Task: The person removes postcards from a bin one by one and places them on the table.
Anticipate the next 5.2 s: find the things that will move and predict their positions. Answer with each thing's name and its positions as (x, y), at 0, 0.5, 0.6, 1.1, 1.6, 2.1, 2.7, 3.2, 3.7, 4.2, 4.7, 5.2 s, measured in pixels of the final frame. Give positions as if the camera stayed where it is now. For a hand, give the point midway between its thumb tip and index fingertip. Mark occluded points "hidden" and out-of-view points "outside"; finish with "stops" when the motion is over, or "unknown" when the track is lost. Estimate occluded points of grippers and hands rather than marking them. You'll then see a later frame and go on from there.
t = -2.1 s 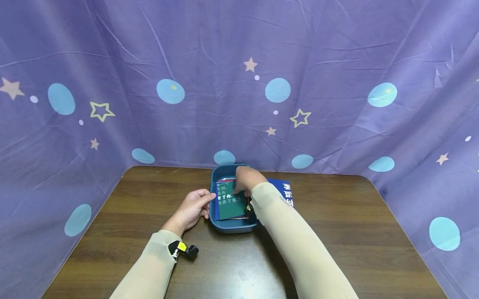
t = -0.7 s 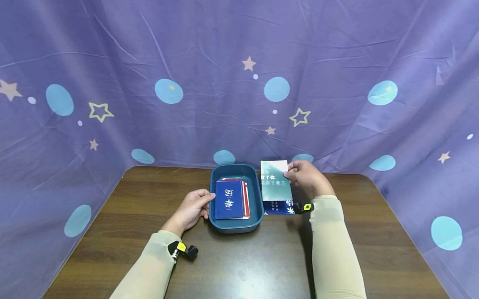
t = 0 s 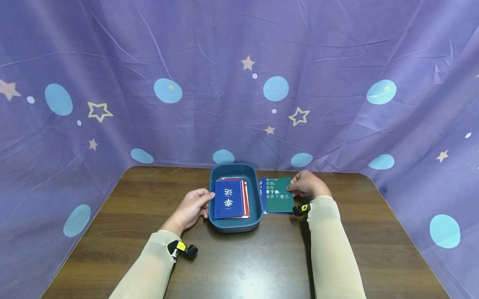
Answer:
blue postcard with two large white characters: (228, 199) (228, 199) (228, 199) (228, 199) (228, 199) (228, 199) (230, 200) (233, 193) (243, 185) (264, 179) (281, 180) (281, 193)
right hand: (284, 190) (284, 191) (284, 189) (274, 176) (250, 175) (224, 184) (225, 189) (229, 176) (242, 174) (265, 170) (284, 174) (284, 187)

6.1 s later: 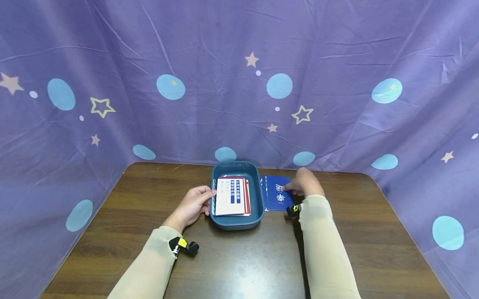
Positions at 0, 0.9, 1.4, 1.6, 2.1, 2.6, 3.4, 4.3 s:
white postcard with blue text blocks: (230, 196) (230, 196) (230, 196) (230, 196) (228, 196) (231, 196) (255, 179) (285, 185)
right hand: (283, 190) (274, 176) (243, 176) (231, 178) (227, 187) (232, 185) (256, 169) (285, 178)

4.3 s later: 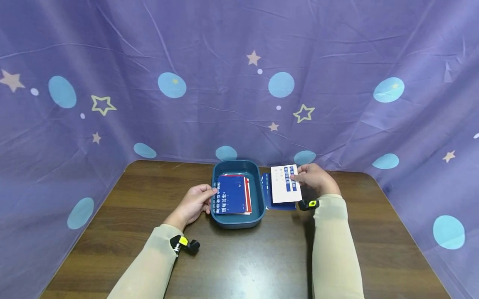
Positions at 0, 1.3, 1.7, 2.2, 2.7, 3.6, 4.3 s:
white postcard with blue text blocks: (286, 184) (283, 191) stops
right hand: (286, 177) (285, 185) (282, 176) (268, 171) (241, 172) (227, 187) (231, 183)

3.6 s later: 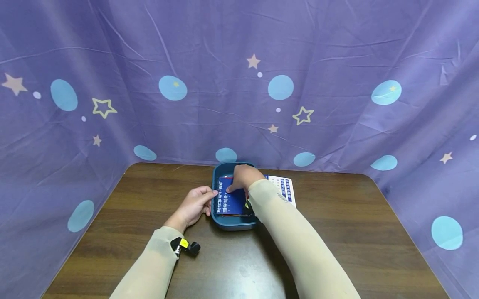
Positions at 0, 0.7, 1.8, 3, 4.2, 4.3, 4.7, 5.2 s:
blue postcard with two lines of white text: (231, 196) (232, 198) (273, 176) (283, 193) stops
right hand: (227, 188) (231, 185) (275, 172) (286, 190) (275, 177) (270, 176) (246, 178) (229, 185)

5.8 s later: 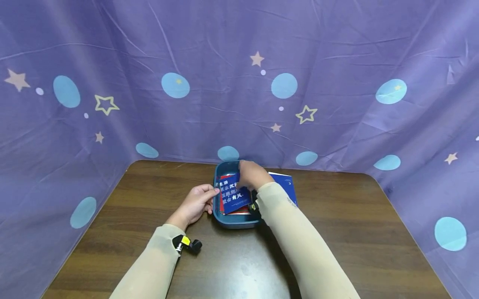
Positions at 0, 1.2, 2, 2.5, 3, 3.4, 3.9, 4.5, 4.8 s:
blue postcard with four lines of white text: (234, 194) (281, 176) (284, 190) stops
right hand: (233, 180) (283, 171) (287, 187) (287, 187) (285, 180) (276, 173) (265, 170) (230, 177) (228, 183)

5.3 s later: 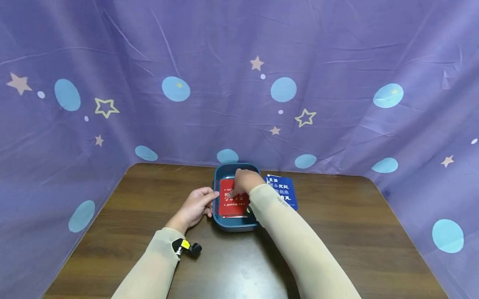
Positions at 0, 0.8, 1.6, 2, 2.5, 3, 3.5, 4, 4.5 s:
red "Be Myself, Love Life" postcard: (234, 197) (239, 185) (269, 173) (276, 178) (283, 188) (283, 192) stops
right hand: (229, 187) (236, 178) (270, 168) (278, 174) (284, 184) (286, 190) (285, 190) (283, 180) (271, 172)

